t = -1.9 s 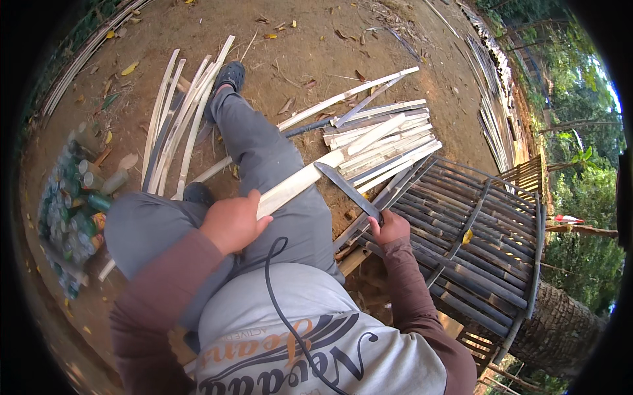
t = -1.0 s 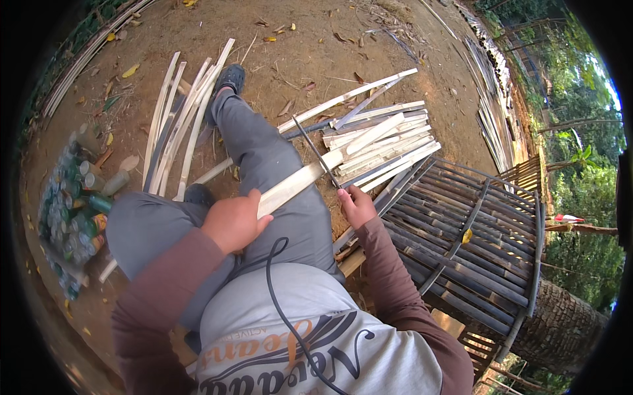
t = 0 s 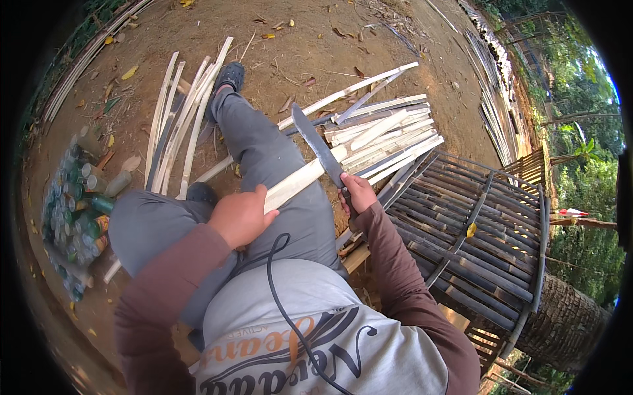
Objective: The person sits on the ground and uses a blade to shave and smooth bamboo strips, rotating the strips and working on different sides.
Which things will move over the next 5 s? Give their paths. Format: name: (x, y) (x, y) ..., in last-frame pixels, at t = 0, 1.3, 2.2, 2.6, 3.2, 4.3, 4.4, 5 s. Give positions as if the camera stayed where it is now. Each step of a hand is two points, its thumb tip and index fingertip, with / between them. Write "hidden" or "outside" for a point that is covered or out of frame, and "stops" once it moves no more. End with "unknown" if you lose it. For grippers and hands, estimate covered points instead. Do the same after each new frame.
pale flat bamboo strip: (315, 170) (311, 173) (310, 181) (311, 182) (312, 186) (356, 136) (347, 138) (311, 194)
dark-bladed machete: (325, 156) (315, 164) (335, 157) (313, 165) (303, 174) (423, 125) (416, 124) (325, 186)
left hand: (274, 215)/(258, 203) (275, 215)/(258, 202) (252, 236)/(228, 226) (257, 236)/(234, 227) (261, 237)/(238, 226) (216, 254)/(191, 236) (212, 257)/(186, 239) (217, 288)/(192, 272)
right hand: (343, 174)/(339, 189) (338, 180)/(336, 194) (347, 178)/(345, 192) (337, 184)/(336, 201) (333, 185)/(333, 200) (393, 128)/(395, 133) (388, 130)/(390, 134) (336, 216)/(346, 213)

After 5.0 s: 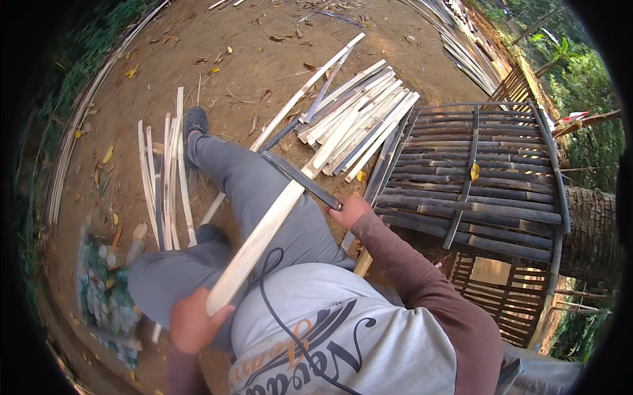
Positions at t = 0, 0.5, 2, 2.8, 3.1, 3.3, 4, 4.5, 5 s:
pale flat bamboo strip: (288, 199) (283, 198) (293, 116) outside outside outside (203, 27) (245, 116) (272, 157)
dark-bladed machete: (309, 185) (315, 169) (362, 96) outside outside hidden outside (193, 118) (280, 128)
left hand: (233, 310)/(208, 303) (237, 312)/(213, 306) (230, 254)/(206, 259) (208, 176)/(179, 134) (152, 118)/(125, 53) (86, 66)/(89, 38) unknown
right hand: (329, 209)/(339, 203) (322, 199)/(327, 199) (327, 121)/(328, 130) outside/(371, 6) outside outside (245, 28)/(251, 16) (266, 107)/(257, 101) (296, 160)/(307, 162)

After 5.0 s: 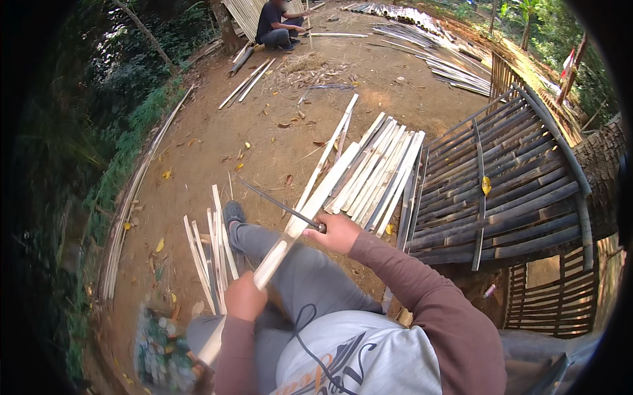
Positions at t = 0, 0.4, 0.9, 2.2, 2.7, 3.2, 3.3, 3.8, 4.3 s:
pale flat bamboo strip: (292, 234) (306, 256) (307, 261) (308, 259) (308, 261) (297, 268) (295, 268) (295, 263) (291, 268)
dark-bladed machete: (292, 211) (316, 259) (320, 251) (378, 199) (338, 240) (322, 256) (338, 238) (348, 216) (326, 240)
left hand: (260, 289)/(253, 283) (284, 293)/(279, 289) (286, 293)/(283, 289) (284, 294)/(283, 290) (280, 291)/(281, 289) (256, 312)/(252, 305) (253, 311)/(250, 304) (252, 308)/(248, 300) (244, 315)/(242, 308)
right hand: (308, 233)/(322, 232) (338, 267)/(350, 268) (339, 257)/(349, 258) (382, 210)/(382, 229) (354, 251)/(366, 255) (343, 265)/(352, 263) (349, 255)/(357, 256) (356, 234)/(364, 241) (345, 253)/(353, 253)

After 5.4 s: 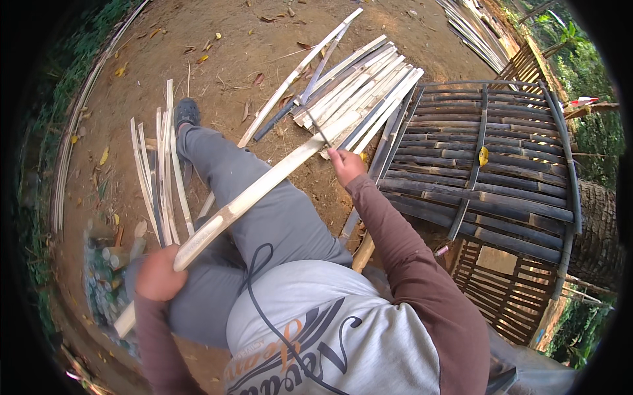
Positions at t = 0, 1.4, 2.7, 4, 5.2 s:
pale flat bamboo strip: (249, 197) (244, 211) (236, 214) (241, 212) (248, 210)
dark-bladed machete: (319, 131) (303, 168) (291, 172) (334, 145) (293, 171)
left hand: (179, 270)/(179, 260) (194, 282)/(171, 284) (193, 275)/(168, 282) (192, 282)/(177, 268) (206, 274)/(192, 265)
right hand: (328, 150)/(333, 161) (322, 187)/(330, 186) (317, 187)/(330, 188) (343, 167)/(340, 193) (316, 195)/(326, 199)

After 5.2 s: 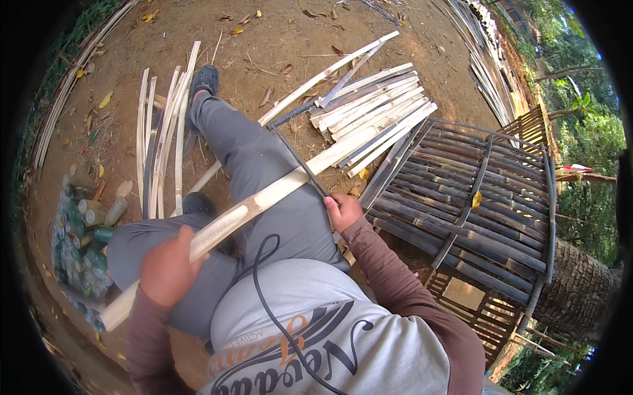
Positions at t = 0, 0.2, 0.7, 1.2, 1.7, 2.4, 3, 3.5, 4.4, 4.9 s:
pale flat bamboo strip: (263, 199) (266, 198) (270, 197) (248, 214) (243, 218) (261, 199) (249, 201) (248, 194) stops
dark-bladed machete: (307, 170) (345, 146) (330, 149) (360, 138) (337, 143) (343, 153) (300, 168) (351, 140) (320, 154) (300, 162)
left hand: (203, 258)/(190, 246) (202, 255)/(188, 243) (201, 260)/(186, 246) (202, 278)/(182, 265) (208, 294)/(186, 283) (201, 269)/(185, 253) (193, 261)/(174, 246) (195, 247)/(178, 231) stops
right hand: (325, 199)/(331, 205) (351, 171)/(353, 181) (339, 174)/(343, 180) (362, 158)/(355, 178) (340, 169)/(336, 185) (343, 184)/(346, 192) (323, 190)/(326, 195) (352, 159)/(350, 172) (329, 174)/(332, 180) (310, 181)/(316, 187)

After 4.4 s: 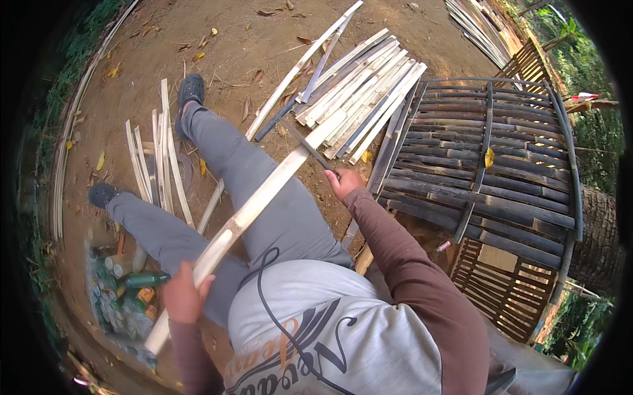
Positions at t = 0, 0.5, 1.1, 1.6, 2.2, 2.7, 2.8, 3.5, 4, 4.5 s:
pale flat bamboo strip: (252, 208) (251, 210) (254, 209) (270, 194) (220, 187) (125, 270) (132, 276) (172, 262) (172, 268) (172, 268)
dark-bladed machete: (314, 153) (294, 168) (316, 143) (366, 114) (351, 125) (355, 136) (354, 137) (356, 159) (341, 156) (334, 156)
left hand: (211, 279)/(191, 269) (209, 278)/(191, 269) (215, 276)/(195, 270) (228, 269)/(215, 255) (194, 262)/(198, 264) (149, 321)/(152, 324) (158, 322)/(162, 325) (180, 294)/(171, 299) (231, 312)/(229, 311) (232, 348)/(237, 350)
right hand: (327, 171)/(334, 175) (308, 184)/(318, 187) (329, 165)/(333, 173) (369, 128)/(359, 148) (361, 141)/(356, 163) (365, 153)/(360, 173) (364, 154)/(360, 174) (363, 173)/(364, 194) (338, 168)/(337, 179) (333, 172)/(331, 180)

